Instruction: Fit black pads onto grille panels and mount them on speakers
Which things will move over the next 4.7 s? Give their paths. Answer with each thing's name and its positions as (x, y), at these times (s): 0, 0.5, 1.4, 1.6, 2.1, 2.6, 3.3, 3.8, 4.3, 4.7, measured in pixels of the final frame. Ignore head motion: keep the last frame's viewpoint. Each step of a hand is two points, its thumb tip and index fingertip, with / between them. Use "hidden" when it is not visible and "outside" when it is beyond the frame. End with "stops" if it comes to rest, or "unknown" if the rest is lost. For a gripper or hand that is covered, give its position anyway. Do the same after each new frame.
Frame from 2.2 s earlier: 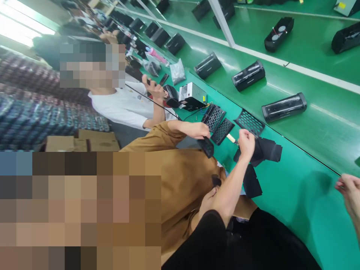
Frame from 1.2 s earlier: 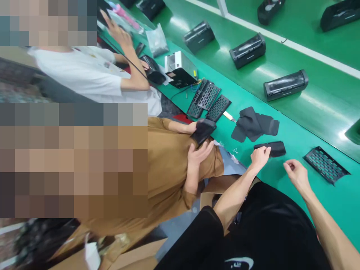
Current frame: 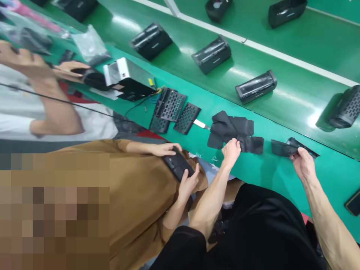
black perforated grille panel: (304, 147) (304, 147) (304, 153) (302, 152) (314, 159) (318, 172) (319, 174) (316, 173) (313, 171) (313, 170)
black fabric pad: (283, 149) (306, 164) (309, 155) (306, 153) (321, 159) (330, 173) (329, 175) (326, 174) (322, 171) (321, 170)
left hand: (238, 143)/(238, 144) (298, 154)/(295, 153) (295, 149)/(296, 144) (291, 144)/(293, 136) (304, 147)/(297, 144) (304, 154)/(298, 151) (301, 159)/(298, 152) (299, 158)/(297, 152) (295, 156)/(294, 149) (294, 155)/(293, 148)
right hand: (297, 147)/(296, 151) (316, 169)/(311, 167) (315, 160)/(318, 157) (310, 155)/(317, 153) (326, 159)/(323, 159) (337, 174)/(332, 170) (337, 175)/(332, 170) (334, 175)/(330, 170) (332, 175)/(329, 167) (330, 173)/(328, 166)

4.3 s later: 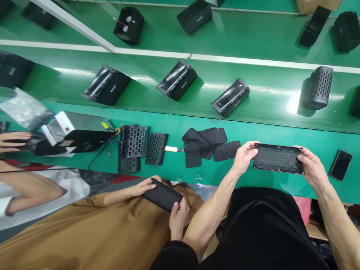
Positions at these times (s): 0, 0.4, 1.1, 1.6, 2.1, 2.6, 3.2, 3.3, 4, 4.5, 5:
black perforated grille panel: (278, 158) (277, 158) (260, 146) (215, 147) (216, 156) (242, 156) hidden hidden hidden hidden hidden
black fabric pad: (278, 158) (277, 158) (261, 146) (219, 147) (219, 155) (243, 155) hidden hidden hidden hidden hidden
black speaker body: (231, 97) (231, 97) (231, 97) (231, 97) (255, 86) (276, 153) (265, 162) (266, 161) (271, 159) (275, 159) (274, 160)
left hand: (259, 150)/(259, 144) (257, 150)/(258, 143) (220, 143)/(244, 136) (195, 144)/(219, 134) (194, 151)/(221, 142) (222, 146)/(253, 144) (241, 149)/(268, 141) (244, 146)/(267, 139) (247, 155)/(241, 117) (251, 152)/(251, 124) (253, 154)/(251, 129)
right hand: (295, 156)/(294, 149) (293, 155)/(293, 148) (279, 148)/(279, 145) (235, 100)/(237, 107) (259, 85)/(261, 83) (282, 162)/(284, 128) (260, 172)/(277, 131) (262, 167)/(277, 129) (284, 180)/(300, 153) (290, 176)/(299, 152) (298, 171)/(301, 147)

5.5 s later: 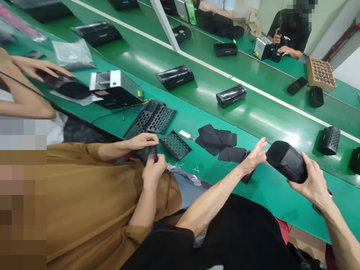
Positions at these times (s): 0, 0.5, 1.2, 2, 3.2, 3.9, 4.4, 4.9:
black perforated grille panel: hidden hidden (283, 169) (298, 137) (313, 135) stops
black speaker body: (287, 162) (283, 161) (280, 170) (295, 139) (310, 136) stops
black grille panel with pad: (247, 175) (247, 175) (247, 175) (247, 175) (271, 167) (268, 164) (257, 150) (239, 141)
left hand: (272, 148)/(266, 139) (267, 162)/(266, 143) (267, 153)/(267, 151) (242, 148)/(241, 150) (266, 151)/(266, 151) (256, 143)/(262, 150) (245, 143)/(253, 147) (225, 134)/(241, 136)
right hand: (286, 175)/(298, 150) (294, 180)/(305, 161) (294, 173)/(292, 172) (303, 149)/(298, 150) (282, 168)/(277, 166) (280, 164)/(276, 163) (267, 149)/(264, 150) (255, 116)/(254, 124)

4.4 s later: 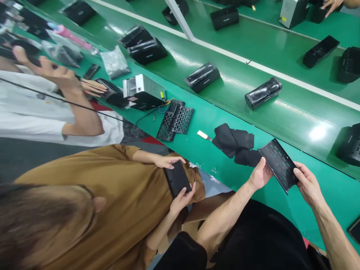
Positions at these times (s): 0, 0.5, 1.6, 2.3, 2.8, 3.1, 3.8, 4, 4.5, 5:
black speaker body: (263, 93) (263, 93) (333, 177) (316, 213) (299, 206) (310, 178) (322, 195) (329, 197) (345, 199) (320, 205)
black grille panel with pad: (280, 165) (261, 153) (267, 163) (293, 189) hidden hidden hidden hidden (309, 191) hidden
left hand: (265, 154)/(275, 158) (241, 142)/(261, 143) (251, 152)/(279, 160) (289, 199)/(303, 214) (162, 209)/(176, 209) unknown
right hand: (294, 167)/(290, 164) (279, 118)/(278, 126) outside/(323, 162) (316, 218)/(342, 179) (310, 205)/(329, 173) (306, 212)/(346, 197) (347, 228)/(356, 194) (347, 224)/outside (318, 221)/(349, 192) (330, 231)/(358, 195)

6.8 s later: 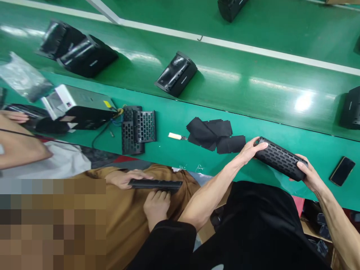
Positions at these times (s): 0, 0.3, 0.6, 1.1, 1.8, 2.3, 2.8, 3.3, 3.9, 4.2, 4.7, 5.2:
black speaker body: (280, 158) (284, 155) (280, 153) (299, 104) (315, 101) (327, 98) stops
black grille panel with pad: (280, 160) (284, 156) (281, 154) hidden hidden (332, 98) stops
black perforated grille panel: (146, 126) (146, 126) (146, 126) (146, 126) (146, 126) (130, 113) (278, 137) (278, 137) (278, 137) (278, 137) (278, 137) (282, 135)
black fabric pad: (231, 145) (231, 145) (231, 145) (231, 145) (231, 145) (231, 145) (231, 145) (236, 144) (291, 148) (286, 160) (283, 155) (282, 140)
left hand: (266, 143)/(261, 136) (264, 147)/(261, 133) (259, 146)/(255, 128) (239, 153)/(242, 153) (197, 150)/(199, 148) (146, 112)/(149, 111) (260, 143)/(262, 139) (216, 148)/(216, 149) (216, 147)/(214, 146) (266, 153)/(271, 152) (282, 156)/(284, 159) (275, 134)/(276, 135)
right hand: (296, 162)/(294, 157) (296, 158)/(294, 153) (291, 156)/(291, 150) (312, 104)/(304, 104) (222, 160)/(229, 162) (245, 151)/(252, 157) (243, 160)/(247, 165) (224, 148)/(228, 150) (302, 152)/(301, 153) (298, 161)/(292, 159) (286, 153)/(286, 149) (288, 139)/(290, 138)

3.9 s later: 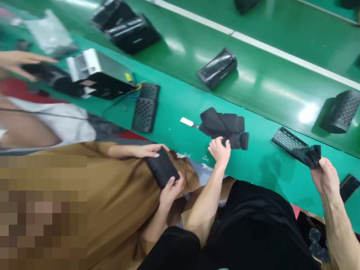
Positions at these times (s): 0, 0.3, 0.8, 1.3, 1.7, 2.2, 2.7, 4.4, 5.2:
black perforated grille panel: (289, 141) (289, 141) (289, 141) (295, 141) (290, 142) (304, 150) (305, 167) (299, 167) (293, 164)
black fabric pad: (308, 155) (301, 166) (296, 161) (294, 146) (288, 144) (301, 151) (301, 167) (296, 167) (291, 164)
left hand: (228, 140)/(226, 139) (284, 154)/(286, 155) (298, 161)/(299, 165) (289, 139)/(289, 140) (279, 132)/(280, 125) (294, 139)/(284, 134) (288, 156)/(281, 148) (283, 152)/(279, 148) (273, 133)/(276, 147)
right hand: (321, 159)/(319, 162) (317, 169)/(309, 165) (301, 159)/(300, 156) (301, 146)/(302, 146) (304, 144)/(306, 145) (319, 149)/(316, 149) (325, 168)/(320, 165) (318, 170)/(317, 167) (317, 161)/(311, 158)

